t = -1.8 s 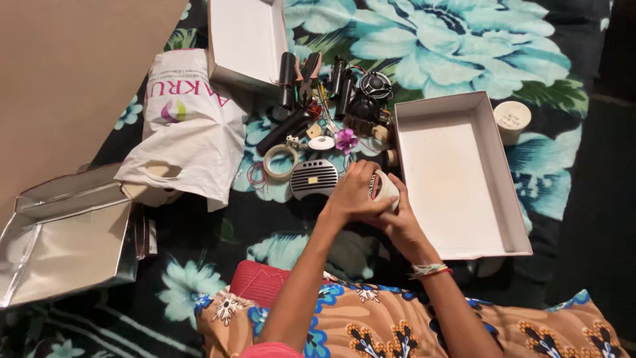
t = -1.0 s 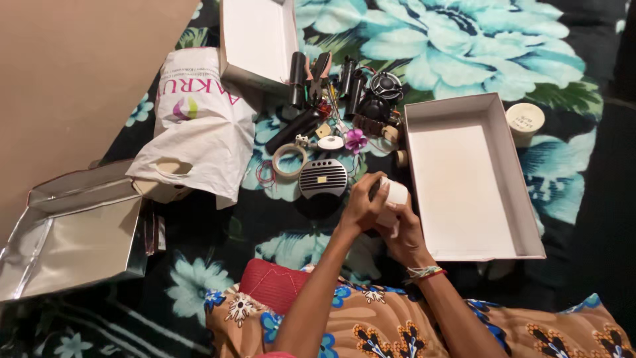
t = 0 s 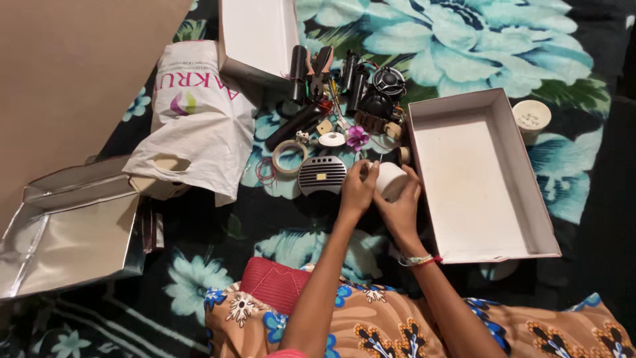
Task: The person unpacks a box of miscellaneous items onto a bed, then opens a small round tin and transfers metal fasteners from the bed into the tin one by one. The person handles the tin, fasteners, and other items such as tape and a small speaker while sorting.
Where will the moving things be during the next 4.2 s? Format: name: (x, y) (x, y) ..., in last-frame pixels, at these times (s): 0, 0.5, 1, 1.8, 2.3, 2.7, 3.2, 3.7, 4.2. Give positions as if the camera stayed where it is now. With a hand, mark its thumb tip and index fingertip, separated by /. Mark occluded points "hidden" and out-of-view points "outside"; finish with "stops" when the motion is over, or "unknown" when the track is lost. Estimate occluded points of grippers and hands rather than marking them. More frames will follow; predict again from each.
round white Reinol tin: (389, 180) (389, 181) (380, 180) (389, 172) (324, 170) (255, 205) (237, 224) (221, 214) (228, 211)
small clear round jar: (529, 123) (529, 123) (529, 123) (529, 123) (529, 123) (521, 112) (291, 225) (269, 240) (269, 240)
white jar lid with writing: (531, 115) (531, 115) (531, 115) (531, 115) (531, 115) (519, 109) (285, 224) (263, 237) (263, 237)
left hand: (375, 165)/(369, 163) (382, 164)/(373, 156) (368, 156)/(385, 152) (379, 158)/(385, 153) (325, 152)/(315, 141) (269, 194)/(248, 181) (256, 226)/(241, 202) (249, 210)/(228, 200) (256, 210)/(232, 190)
right hand: (372, 189)/(407, 165) (373, 200)/(390, 156) (367, 194)/(396, 152) (389, 173)/(402, 149) (510, 122)/(529, 102) (503, 123)/(519, 104) (302, 239)/(289, 209) (333, 241)/(331, 209) (390, 205)/(396, 190)

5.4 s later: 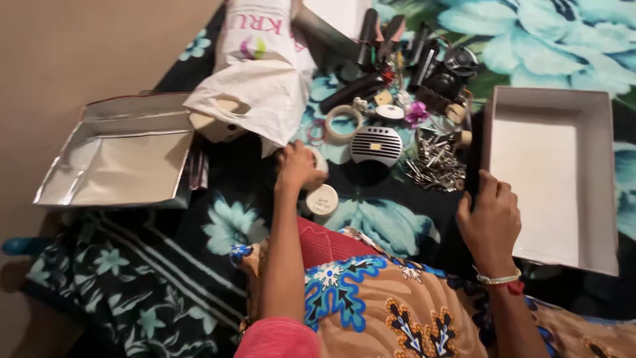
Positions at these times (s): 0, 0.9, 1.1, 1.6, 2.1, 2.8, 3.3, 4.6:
small clear round jar: (321, 204) (321, 204) (344, 203) (408, 202) (407, 199) (406, 195) (429, 196) (390, 199)
white jar lid with writing: (321, 199) (321, 199) (344, 198) (410, 195) (407, 195) (402, 194) (424, 193) hidden
left hand: (326, 176)/(301, 143) (343, 203)/(315, 173) (338, 221)/(321, 187) (409, 214)/(414, 185) (451, 181)/(442, 173) (394, 166)/(394, 197) (428, 219)/(434, 176) (374, 207)/(371, 184)
right hand: (466, 194)/(484, 172) (423, 203)/(432, 186) (425, 210)/(439, 191) (395, 221)/(407, 182) (415, 199)/(435, 186) (414, 201)/(424, 177) (412, 206)/(436, 177) (438, 195)/(448, 182)

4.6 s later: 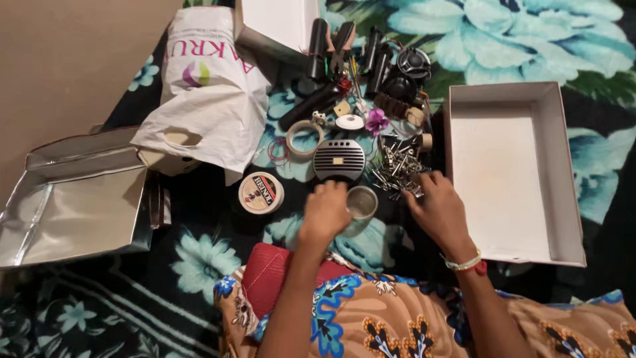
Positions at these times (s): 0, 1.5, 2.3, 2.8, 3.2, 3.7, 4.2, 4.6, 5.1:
small clear round jar: (361, 203) (365, 206) (376, 190) (386, 196) (384, 197) (358, 173) (358, 175) (360, 177) (362, 178)
bunch of metal screws and fasteners: (400, 169) (408, 189) (419, 187) (397, 192) (394, 192) (397, 174) (397, 174) (399, 175) (399, 188)
left hand: (345, 214)/(339, 191) (371, 228)/(365, 188) (385, 213)/(373, 167) (390, 218)/(386, 177) (395, 221)/(387, 176) (373, 193)/(351, 154) (372, 194)/(350, 155) (372, 197)/(353, 157) (373, 200)/(355, 158)
right hand: (405, 195)/(414, 180) (424, 185)/(400, 170) (430, 193)/(406, 172) (399, 200)/(390, 180) (401, 203)/(391, 182) (408, 195)/(412, 173) (378, 202)/(399, 174) (388, 196)/(397, 181) (419, 182)/(399, 176)

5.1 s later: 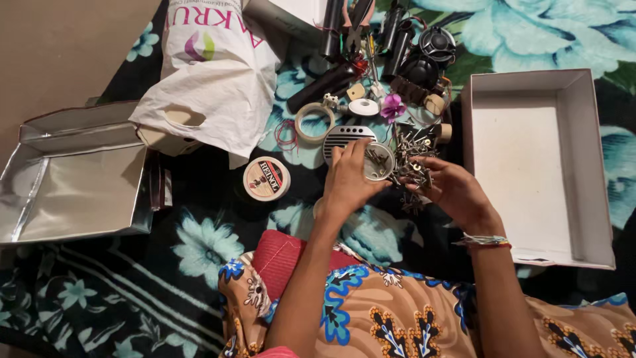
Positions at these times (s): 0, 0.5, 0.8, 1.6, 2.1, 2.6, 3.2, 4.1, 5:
small clear round jar: (377, 162) (389, 171) (379, 164) (381, 165) (386, 169) (396, 178) (397, 178) (378, 160) (395, 174)
bunch of metal screws and fasteners: (417, 174) (417, 175) (418, 172) (430, 174) (431, 172) (403, 174) (404, 172) (412, 163) (412, 185)
left hand: (387, 185)/(369, 139) (395, 194)/(384, 148) (385, 190)/(374, 143) (386, 189)/(375, 141) (388, 194)/(380, 147) (392, 196)/(395, 153) (397, 200)/(397, 154) (387, 182)/(372, 138) (398, 196)/(392, 151)
right hand: (438, 168)/(415, 160) (444, 164)/(412, 161) (434, 172)/(420, 160) (447, 167)/(430, 157) (441, 173)/(426, 153) (406, 178)/(400, 172) (411, 171)/(404, 164) (397, 208)/(413, 192) (436, 183)/(419, 179)

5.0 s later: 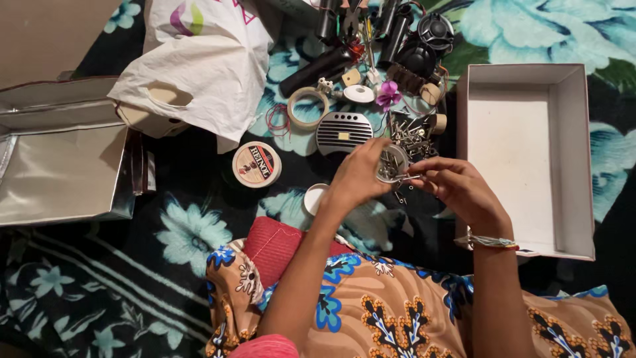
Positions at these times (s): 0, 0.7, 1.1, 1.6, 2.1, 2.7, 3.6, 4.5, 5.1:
small clear round jar: (391, 163) (382, 154) (377, 151) (377, 154) (386, 155) (402, 169) (403, 173) (382, 139) (392, 147)
bunch of metal screws and fasteners: (407, 175) (411, 148) (411, 148) (406, 170) (409, 165) (409, 164) (417, 139) (416, 143) (430, 147)
left hand: (392, 187)/(388, 139) (388, 180)/(379, 130) (382, 174)/(372, 126) (383, 176)/(373, 129) (389, 180)/(382, 132) (403, 191)/(403, 145) (400, 187)/(405, 147) (395, 159)/(374, 114) (397, 168)/(385, 122)
right hand: (432, 174)/(415, 169) (422, 169)/(422, 164) (387, 194)/(401, 165) (401, 186)/(397, 179) (417, 169)/(416, 165) (417, 176)/(403, 152) (405, 177)/(403, 158) (420, 157)/(421, 151) (445, 156)/(427, 126)

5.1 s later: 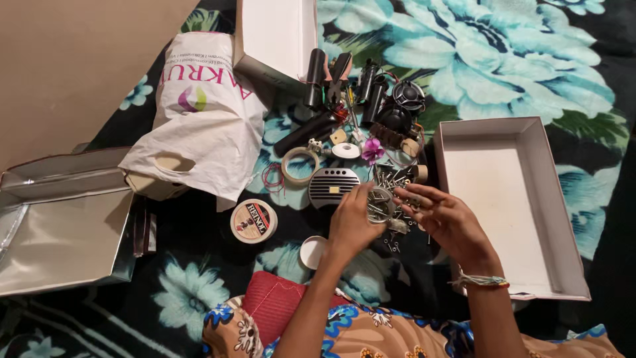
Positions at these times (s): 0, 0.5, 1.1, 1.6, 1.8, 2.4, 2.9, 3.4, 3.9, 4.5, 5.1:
small clear round jar: (380, 205) (385, 215) (387, 210) (387, 216) (387, 217) (387, 216) (389, 213) (362, 198) (367, 202) (368, 205) (383, 214)
bunch of metal screws and fasteners: (409, 204) (390, 211) (398, 207) (398, 215) (399, 213) (391, 213) (396, 194) (396, 194) (392, 209) (406, 212) (395, 213)
left hand: (387, 224)/(372, 183) (393, 230)/(384, 189) (399, 232)/(385, 189) (394, 232)/(385, 196) (392, 231)/(386, 196) (389, 232)/(387, 194) (398, 235)/(384, 192) (377, 216)/(354, 178) (379, 219)/(359, 181) (377, 220)/(360, 184) (390, 234)/(378, 192)
right hand: (426, 211)/(408, 185) (391, 212)/(385, 202) (406, 203)/(397, 195) (411, 220)/(392, 190) (401, 215)/(392, 193) (393, 220)/(387, 197) (455, 193)/(446, 183) (398, 214)/(407, 199) (390, 222)/(393, 218) (421, 206)/(399, 201) (406, 210)/(399, 204)

